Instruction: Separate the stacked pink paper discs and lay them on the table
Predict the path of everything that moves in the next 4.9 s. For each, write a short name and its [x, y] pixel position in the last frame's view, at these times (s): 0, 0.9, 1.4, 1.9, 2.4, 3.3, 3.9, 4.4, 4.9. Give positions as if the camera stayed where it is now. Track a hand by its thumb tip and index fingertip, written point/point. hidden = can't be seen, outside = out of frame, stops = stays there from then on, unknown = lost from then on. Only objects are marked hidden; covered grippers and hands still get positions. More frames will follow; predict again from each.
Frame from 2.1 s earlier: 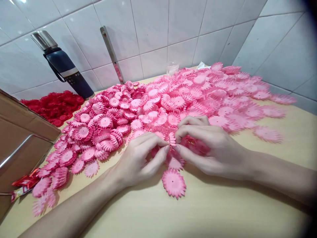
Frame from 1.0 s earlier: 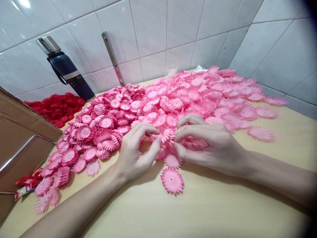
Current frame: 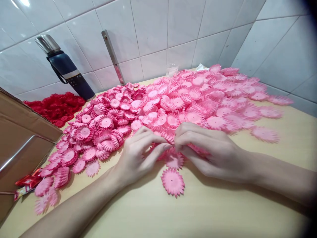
small stack of pink paper discs: [169, 141] [156, 139] [160, 138] [161, 140] [174, 137] [171, 137] [170, 138] [167, 138] [157, 137]
left hand: [166, 146]/[169, 148] [151, 147]/[165, 154] [170, 147]/[167, 128] [168, 146]/[164, 151] [170, 147]/[164, 146] [171, 151]/[169, 144] [164, 142]/[168, 146] [167, 145]/[169, 148] [156, 139]/[154, 142]
right hand: [183, 147]/[178, 155] [196, 118]/[193, 122] [178, 143]/[172, 146] [177, 145]/[172, 144] [177, 143]/[185, 139] [177, 144]/[181, 142] [183, 140]/[186, 142] [182, 143]/[183, 148] [191, 118]/[199, 117]

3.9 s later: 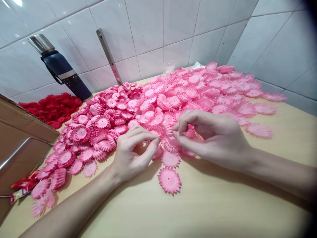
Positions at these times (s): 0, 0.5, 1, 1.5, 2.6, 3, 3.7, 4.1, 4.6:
small stack of pink paper discs: [166, 137] [163, 137] [153, 136] [154, 137] [158, 135] [140, 127] [159, 133] [163, 138] [159, 138]
left hand: [160, 141]/[164, 145] [163, 144]/[165, 147] [152, 138]/[150, 141] [168, 151]/[159, 131] [152, 136]/[155, 143] [139, 133]/[141, 139] [156, 142]/[159, 125] [160, 145]/[160, 134] [154, 142]/[153, 138]
right hand: [179, 139]/[181, 140] [178, 142]/[178, 147] [186, 116]/[194, 115] [178, 144]/[180, 149] [185, 129]/[187, 135] [188, 115]/[196, 116] [170, 144]/[162, 128] [173, 143]/[178, 139] [171, 145]/[170, 139]

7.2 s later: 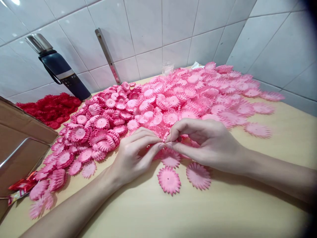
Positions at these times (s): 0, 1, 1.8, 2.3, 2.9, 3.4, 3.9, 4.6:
thick stack of pink paper discs: [169, 180] [169, 180] [169, 180] [169, 180] [169, 180] [169, 180] [163, 166] [167, 135]
small stack of pink paper discs: [165, 138] [165, 138] [165, 138] [166, 139] [163, 137] [133, 124] [146, 135] hidden
left hand: [162, 147]/[166, 145] [161, 145]/[166, 146] [162, 146]/[167, 146] [164, 148]/[168, 146] [154, 137]/[156, 143] [131, 119]/[134, 120] [142, 131]/[146, 122] [153, 140]/[156, 131]
right hand: [172, 146]/[172, 144] [168, 148]/[169, 144] [169, 148]/[169, 144] [172, 147]/[171, 145] [179, 146]/[177, 144] [181, 128]/[175, 126] [169, 177]/[174, 179] [173, 133]/[174, 137]

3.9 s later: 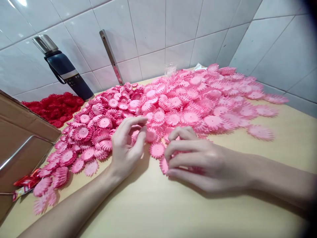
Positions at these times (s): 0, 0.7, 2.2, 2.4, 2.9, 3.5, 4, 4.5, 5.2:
thick stack of pink paper discs: [165, 166] [169, 135] [166, 137] [165, 140] [169, 144] [169, 145] [169, 149] [166, 148] [166, 145]
left hand: [145, 131]/[148, 121] [155, 140]/[159, 131] [160, 146]/[171, 128] [163, 148]/[177, 134] [168, 153]/[179, 137] [166, 152]/[179, 138] [168, 156]/[180, 137] [177, 168]/[174, 138] [164, 148]/[160, 153]
right hand: [171, 177]/[175, 178] [175, 133]/[176, 137] [170, 140]/[167, 144] [170, 141]/[170, 150] [175, 143]/[176, 151] [174, 142]/[175, 154] [168, 151]/[170, 150] [169, 153]/[172, 155] [169, 152]/[173, 156]

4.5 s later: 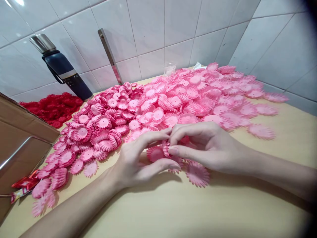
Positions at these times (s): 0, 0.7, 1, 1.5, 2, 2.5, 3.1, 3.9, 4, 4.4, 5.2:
thick stack of pink paper discs: [166, 148] [166, 145] [163, 143] [160, 144] [144, 127] [147, 128] [149, 132] [157, 141] [157, 141] [158, 141] [160, 140]
left hand: [178, 169]/[174, 138] [164, 148]/[160, 154] [153, 142]/[151, 144] [146, 144]/[147, 149] [144, 131]/[138, 130] [152, 131]/[139, 120] [165, 143]/[158, 129] [171, 152]/[166, 146] [171, 155]/[166, 143] [172, 157]/[167, 140] [170, 157]/[169, 137]
right hand: [170, 154]/[172, 156] [169, 152]/[174, 156] [173, 149]/[177, 152] [175, 144]/[184, 152] [178, 133]/[198, 139] [171, 143]/[184, 133] [169, 150]/[170, 142] [171, 149]/[186, 136] [170, 152]/[183, 139] [168, 155]/[177, 146] [171, 151]/[173, 147]

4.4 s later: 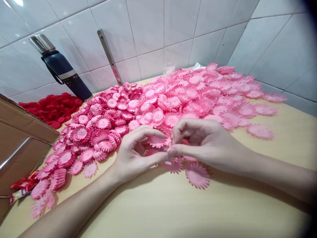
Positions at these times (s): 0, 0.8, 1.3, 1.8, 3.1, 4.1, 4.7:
thick stack of pink paper discs: [158, 141] [159, 140] [158, 138] [150, 133] [164, 138] [165, 136] [166, 141]
left hand: [171, 157]/[167, 140] [170, 157]/[168, 137] [170, 155]/[167, 137] [160, 142]/[155, 128] [168, 154]/[167, 127] [164, 151]/[169, 131] [166, 153]/[170, 132]
right hand: [167, 155]/[176, 147] [170, 152]/[172, 147] [171, 149]/[170, 147] [172, 143]/[176, 139] [170, 143]/[167, 142] [171, 143]/[170, 143] [168, 152]/[170, 148]

